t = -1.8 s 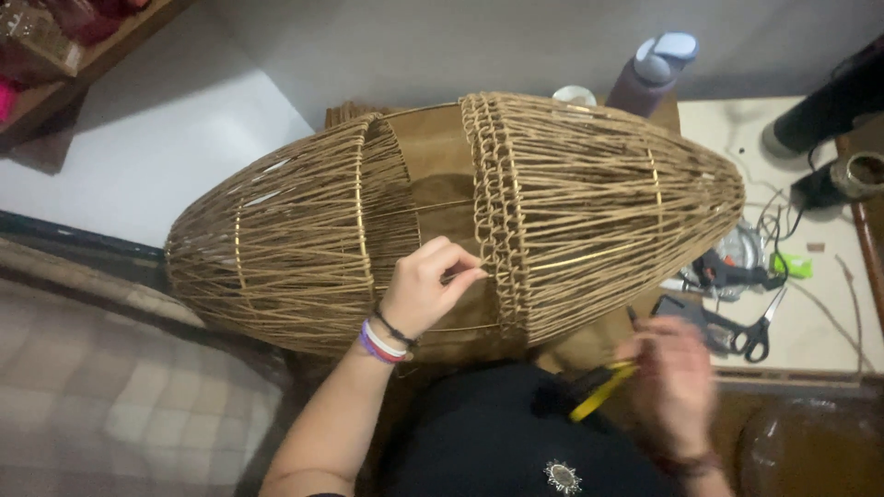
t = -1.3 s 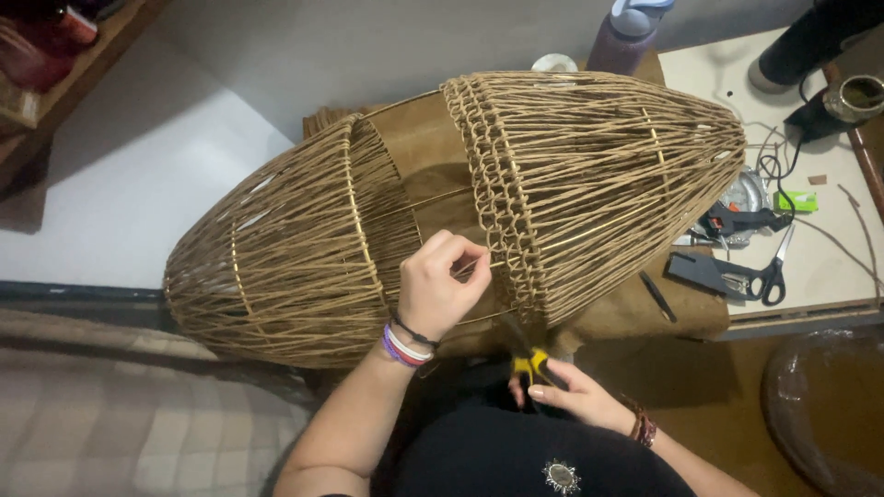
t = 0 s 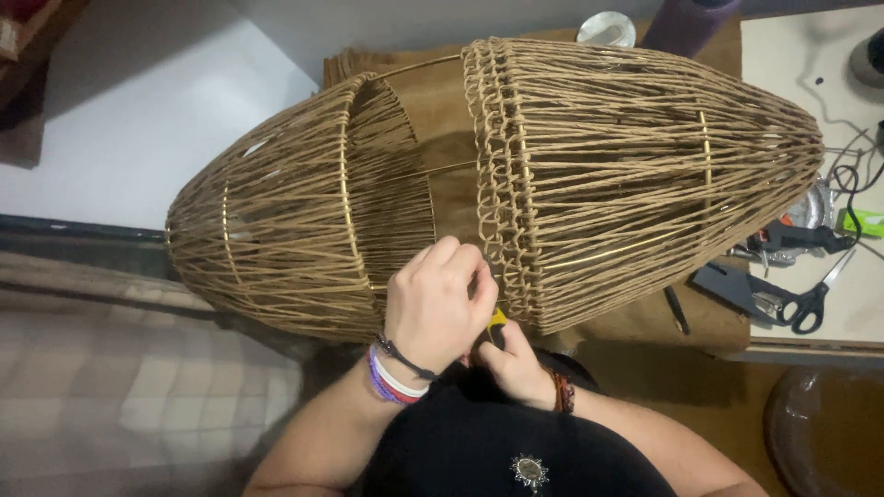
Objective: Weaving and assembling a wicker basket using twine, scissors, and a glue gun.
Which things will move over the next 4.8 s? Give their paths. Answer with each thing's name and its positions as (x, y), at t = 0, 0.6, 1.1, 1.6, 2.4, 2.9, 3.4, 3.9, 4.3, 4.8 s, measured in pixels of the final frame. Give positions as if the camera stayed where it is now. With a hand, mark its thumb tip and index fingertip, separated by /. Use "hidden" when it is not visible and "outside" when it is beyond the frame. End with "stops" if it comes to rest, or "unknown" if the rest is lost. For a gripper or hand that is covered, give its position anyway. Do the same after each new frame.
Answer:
yellow and black pliers: (496, 323) (489, 314) (489, 315) (487, 313) (486, 311) (488, 305) (489, 306) (485, 307) (481, 308) (567, 350)
tan twine strand: hidden (458, 292) (485, 263) (489, 257) (489, 251) (488, 255) (485, 256) (483, 257) (483, 259) (464, 280)
left hand: (481, 263)/(471, 281) (455, 282)/(442, 287) (488, 281)/(475, 266) (476, 278)/(472, 278) (479, 268)/(471, 272) (476, 265)/(467, 275) (469, 268)/(462, 281) (472, 269)/(459, 287) (471, 270)/(461, 284) (549, 356)/(556, 338)
right hand: (476, 351)/(470, 357) (474, 356)/(458, 337) (470, 347)/(456, 337) (456, 348)/(444, 336) (470, 349)/(456, 343) (471, 348)/(458, 331) (465, 336)/(453, 333) (463, 344)/(453, 343) (465, 343)/(448, 327) (565, 374)/(559, 355)

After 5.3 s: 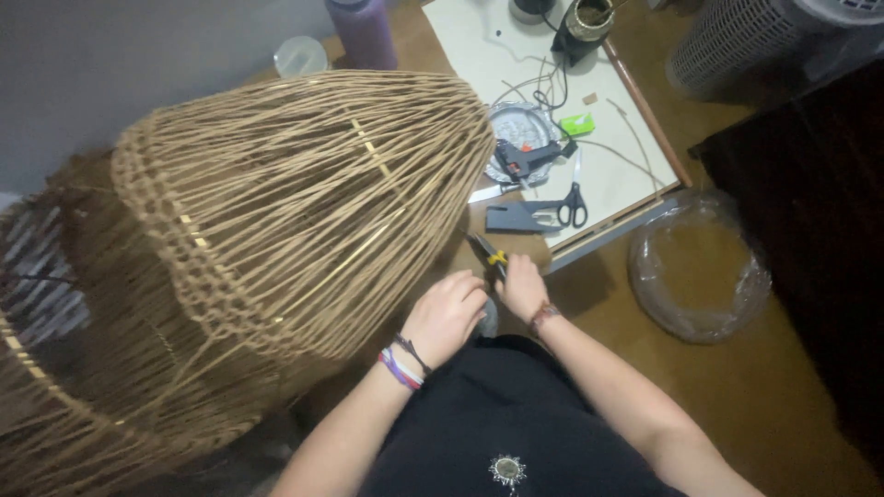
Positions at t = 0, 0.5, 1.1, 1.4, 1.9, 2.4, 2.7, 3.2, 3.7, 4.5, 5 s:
dark gray stapler: (522, 218) (516, 219) (518, 297) (417, 375) (311, 400) (282, 389) (286, 386) (274, 383) (283, 385) (265, 380) (318, 383)
tan twine strand: (186, 370) (186, 370) (186, 370) (186, 370) (213, 370) (218, 351) (220, 351) (215, 350) (208, 352) (218, 350) (223, 351)
left hand: (484, 311)/(480, 300) (512, 287)/(506, 277) (534, 333)/(511, 258) (389, 400)/(378, 367) (192, 391)/(167, 397) (179, 361)/(167, 383) (183, 356)/(176, 379) (178, 355)/(170, 370) (167, 358)/(170, 364) (177, 357)/(176, 367) (179, 362)/(179, 362)
right hand: (499, 282)/(509, 263) (534, 217)/(528, 199) (553, 328)/(519, 274) (438, 399)/(408, 358) (313, 430)/(309, 418) (288, 424)/(289, 409) (278, 426)/(285, 411) (257, 425)/(262, 413) (268, 421)/(269, 407) (241, 423)/(247, 419) (328, 420)/(316, 416)

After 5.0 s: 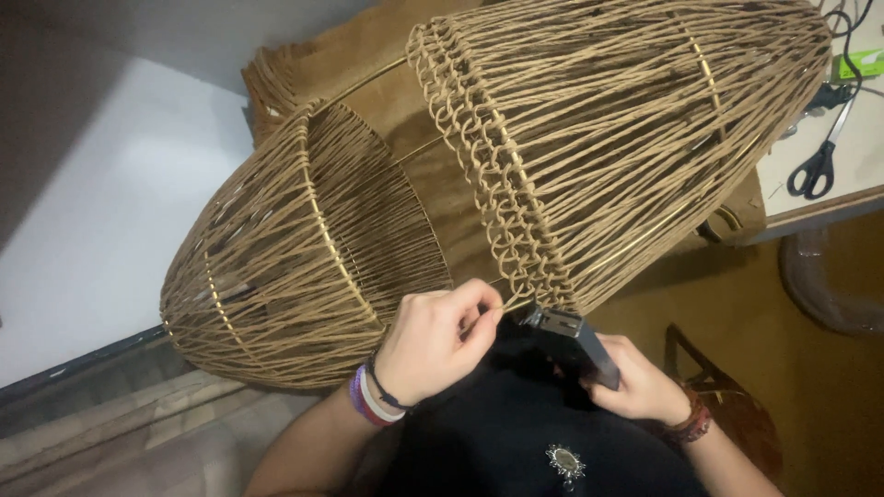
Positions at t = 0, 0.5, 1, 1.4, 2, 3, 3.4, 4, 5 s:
dark gray stapler: (576, 344) (591, 331) (686, 258) (647, 233) (656, 271) stops
tan twine strand: (508, 305) (512, 298) (502, 286) (502, 286) (515, 288) (522, 299) (518, 300) (510, 292) (508, 296)
left hand: (492, 316)/(492, 316) (497, 315)/(501, 312) (497, 301)/(505, 300) (498, 310)/(504, 306) (503, 310)/(507, 305) (510, 322)/(513, 321) (504, 321)/(508, 321) (500, 314)/(505, 308) (507, 317)/(500, 313)
right hand: (582, 379)/(567, 373) (585, 364)/(567, 353) (659, 296)/(669, 291) (624, 244)/(665, 228) (547, 313)/(548, 309) (526, 316)/(522, 309) (526, 316)/(524, 307) (522, 314)/(529, 302) (613, 334)/(629, 323)

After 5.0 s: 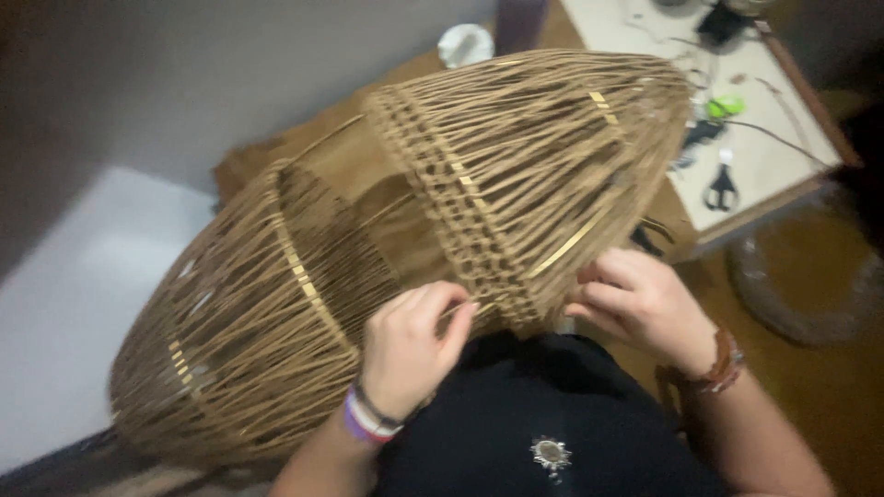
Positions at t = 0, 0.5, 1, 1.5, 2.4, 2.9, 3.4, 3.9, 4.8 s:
slim black craft knife: hidden hidden hidden hidden (508, 317) (505, 315) (497, 311) (495, 310) (492, 304)
right hand: (569, 311)/(583, 302) (623, 253)/(620, 242) (614, 235)/(627, 226) (641, 240)/(650, 236) (539, 341)/(525, 306) (538, 337)/(520, 310) (530, 339)/(509, 312) (533, 335)/(507, 309) (536, 334)/(509, 308)

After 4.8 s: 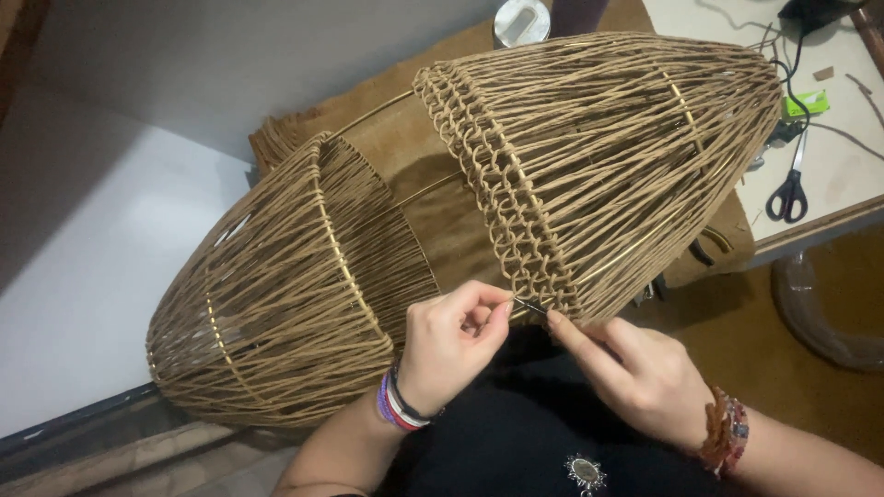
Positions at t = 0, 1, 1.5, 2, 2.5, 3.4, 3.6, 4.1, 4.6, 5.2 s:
slim black craft knife: (539, 309) (534, 306) (532, 305) (533, 304) (535, 308) (547, 323) (544, 322) (543, 325) (543, 328) (538, 321)
left hand: (506, 306)/(505, 305) (504, 306)/(505, 308) (504, 305)/(503, 310) (506, 302)/(504, 303) (505, 304)/(497, 315) (501, 312)/(506, 313) (503, 314)/(505, 319) (508, 315)/(507, 321) (508, 322)/(504, 324) (503, 317)/(498, 324)
right hand: (583, 346)/(558, 317) (582, 344)/(551, 315) (575, 347)/(549, 316) (574, 341)/(549, 314) (571, 340)/(552, 315) (578, 354)/(567, 330) (573, 353)/(564, 329) (577, 359)/(563, 335) (580, 372)/(560, 340) (573, 361)/(554, 332)

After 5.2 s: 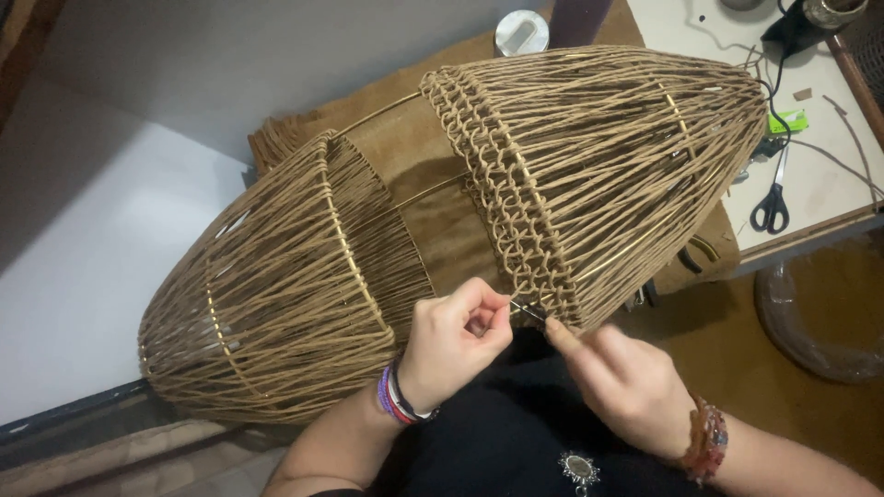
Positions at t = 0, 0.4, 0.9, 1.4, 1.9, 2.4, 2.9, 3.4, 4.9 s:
slim black craft knife: (537, 315) (549, 325) (546, 322) (544, 320) (544, 322) (546, 321) (548, 321) (547, 319) (658, 262)
left hand: (504, 310)/(499, 317) (507, 309)/(502, 316) (506, 311)/(503, 315) (506, 308)/(513, 302) (508, 306)/(507, 309) stops
right hand: (571, 354)/(553, 325) (567, 346)/(554, 325) (568, 345)/(558, 324) (568, 346)/(561, 325) (565, 349)/(557, 326) (567, 347)/(556, 325) (565, 342)/(554, 322) (571, 345)/(558, 323) (615, 293)/(651, 275)

